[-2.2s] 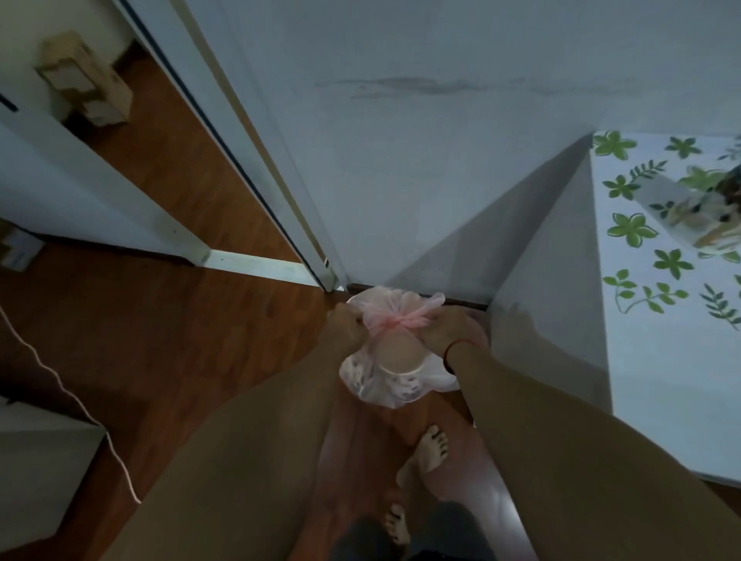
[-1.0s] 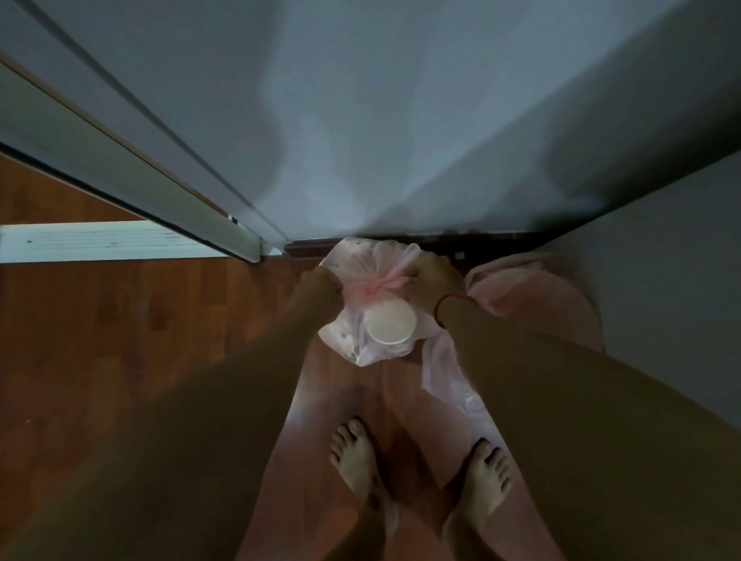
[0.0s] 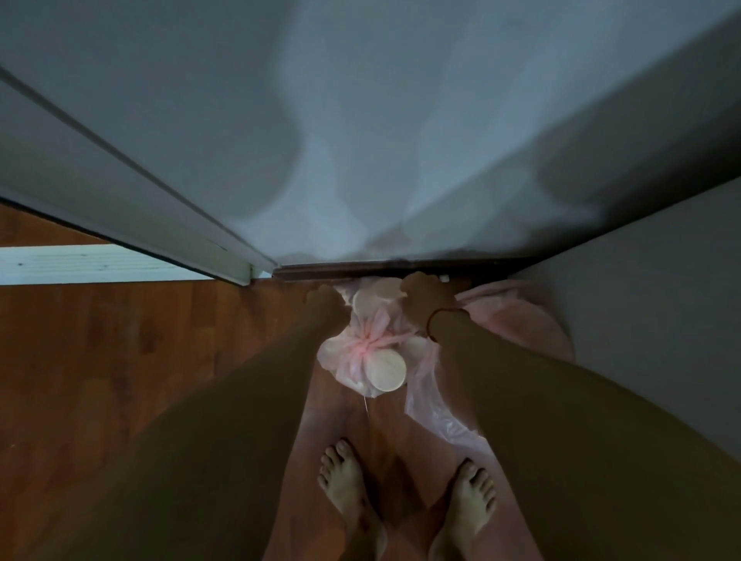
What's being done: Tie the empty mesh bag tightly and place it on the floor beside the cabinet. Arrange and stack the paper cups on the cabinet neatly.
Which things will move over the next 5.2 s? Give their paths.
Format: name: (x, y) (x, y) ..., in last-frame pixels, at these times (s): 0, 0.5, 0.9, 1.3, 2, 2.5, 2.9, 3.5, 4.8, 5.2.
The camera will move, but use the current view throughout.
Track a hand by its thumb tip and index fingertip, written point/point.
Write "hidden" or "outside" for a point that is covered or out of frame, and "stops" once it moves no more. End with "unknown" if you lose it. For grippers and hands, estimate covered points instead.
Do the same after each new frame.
left hand: (344, 302)/(338, 302) (361, 269)/(326, 253) unknown
right hand: (408, 297)/(406, 295) (450, 263)/(464, 258) unknown

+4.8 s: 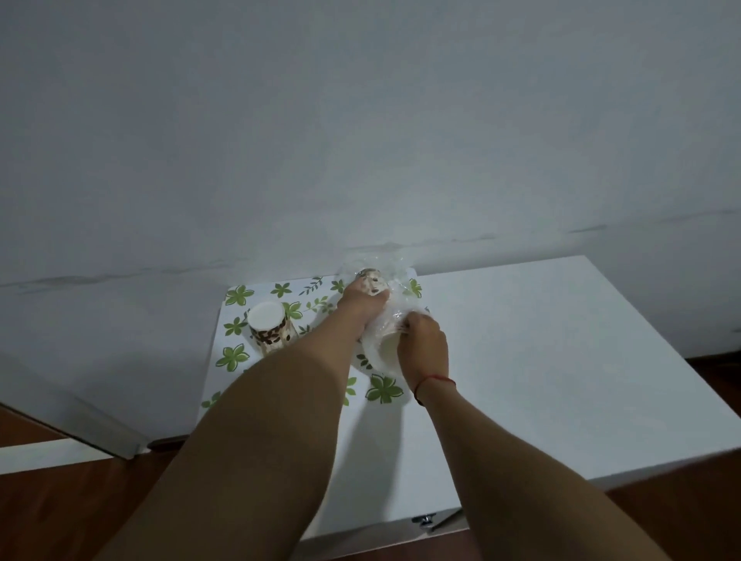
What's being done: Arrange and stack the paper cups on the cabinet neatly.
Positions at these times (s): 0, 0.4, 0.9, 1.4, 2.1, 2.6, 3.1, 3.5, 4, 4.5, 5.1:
stack of patterned paper cups: (386, 340) (395, 352) (408, 357) (413, 368) (420, 405) (409, 424) (349, 411) (277, 302) (243, 275) (262, 305) (275, 315)
stack of patterned paper cups: (372, 285) (376, 289) (397, 302) stops
clear plastic cup sleeve: (384, 309) (392, 315) (397, 312) (401, 312) (403, 325) stops
left hand: (388, 289)/(363, 279) (398, 292)/(367, 284) (412, 316)/(386, 323) (403, 314)/(375, 323) (394, 370)/(383, 379) (376, 374)/(380, 408) (326, 351)/(332, 378) (240, 246)/(271, 267) (215, 243)/(245, 257) (242, 283)/(265, 293) (265, 256)/(252, 241)
right hand: (418, 335)/(405, 336) (434, 351)/(420, 334) (444, 361)/(422, 343) (443, 370)/(434, 333) (418, 390)/(442, 381) (395, 457)/(412, 428) (334, 445)/(351, 416) (256, 329)/(295, 267) (232, 300)/(266, 250) (252, 326)/(279, 294) (322, 321)/(348, 293)

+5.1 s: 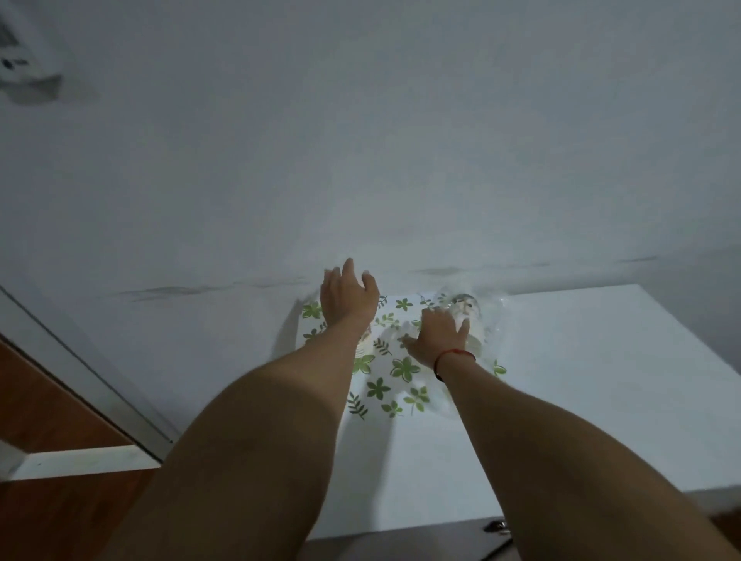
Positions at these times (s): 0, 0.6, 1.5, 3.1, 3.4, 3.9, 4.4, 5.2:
stack of patterned paper cups: (467, 319) (488, 326) (513, 335) (495, 333) (490, 334) (482, 355) (476, 348) (495, 362)
clear plastic cup sleeve: (475, 331) (503, 364) (525, 358) (487, 342) (484, 341) (479, 353) (474, 353) (478, 336)
left hand: (362, 272)/(346, 260) (498, 323)/(462, 310) (527, 344)/(510, 307) (475, 333)/(468, 338) (472, 324)/(469, 335) (477, 318)/(455, 301) (457, 344)/(444, 340) (472, 359)/(450, 356)
right hand: (404, 332)/(424, 309) (518, 359)/(519, 345) (544, 385)/(542, 368) (505, 364)/(496, 364) (503, 367)/(498, 366) (510, 385)/(501, 378) (487, 365)/(486, 360) (491, 376)/(494, 394)

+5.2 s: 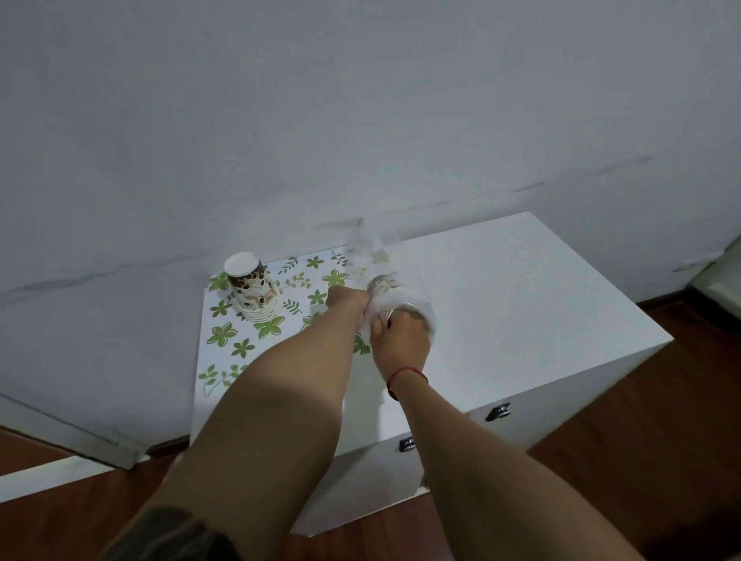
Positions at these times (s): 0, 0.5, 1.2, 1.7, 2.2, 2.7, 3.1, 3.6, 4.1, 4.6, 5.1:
stack of patterned paper cups: (391, 301) (401, 308) (407, 321) (416, 310) (407, 321) (400, 347) (376, 373) (298, 328) (232, 228) (222, 231) (242, 262)
clear plastic cup sleeve: (384, 281) (391, 283) (376, 273) (376, 264) (378, 265) (359, 275) stops
left hand: (371, 302)/(354, 303) (391, 286)/(374, 285) (404, 277)/(386, 305) (404, 279)/(367, 302) (387, 300)/(387, 315) (398, 318)/(385, 336) (370, 341)/(373, 363) (281, 288)/(301, 311) (195, 185)/(225, 196) (187, 195)/(215, 204) (213, 231)/(235, 241)
right hand: (379, 313)/(387, 329) (387, 322)/(392, 332) (386, 339)/(394, 334) (403, 312)/(423, 320) (412, 313)/(430, 314) (402, 326)/(413, 334) (365, 355)/(387, 331) (284, 338)/(294, 319) (211, 247)/(240, 208) (206, 248)/(229, 212) (233, 278)/(254, 253)

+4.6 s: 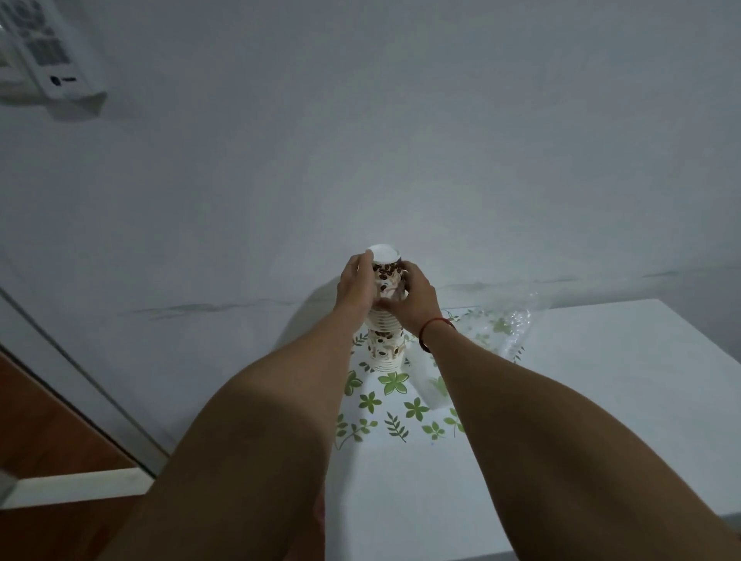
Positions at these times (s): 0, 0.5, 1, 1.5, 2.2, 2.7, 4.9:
stack of patterned paper cups: (387, 287) (385, 316) (386, 316) (386, 316) (386, 316) (386, 316) hidden
clear plastic cup sleeve: (480, 338) (480, 338) (480, 338) (480, 338) (486, 360) (512, 319) (308, 520)
left hand: (370, 252)/(380, 261) (368, 284)/(377, 294) (415, 255)/(391, 245) (492, 375)/(448, 343) (448, 377)/(441, 365) (492, 302)/(489, 310) unknown
right hand: (371, 302)/(392, 269) (378, 331)/(395, 309) (468, 310)/(482, 285) (491, 334)/(502, 302) (517, 384)/(527, 366) (546, 313)/(538, 317) (316, 520)/(317, 525)

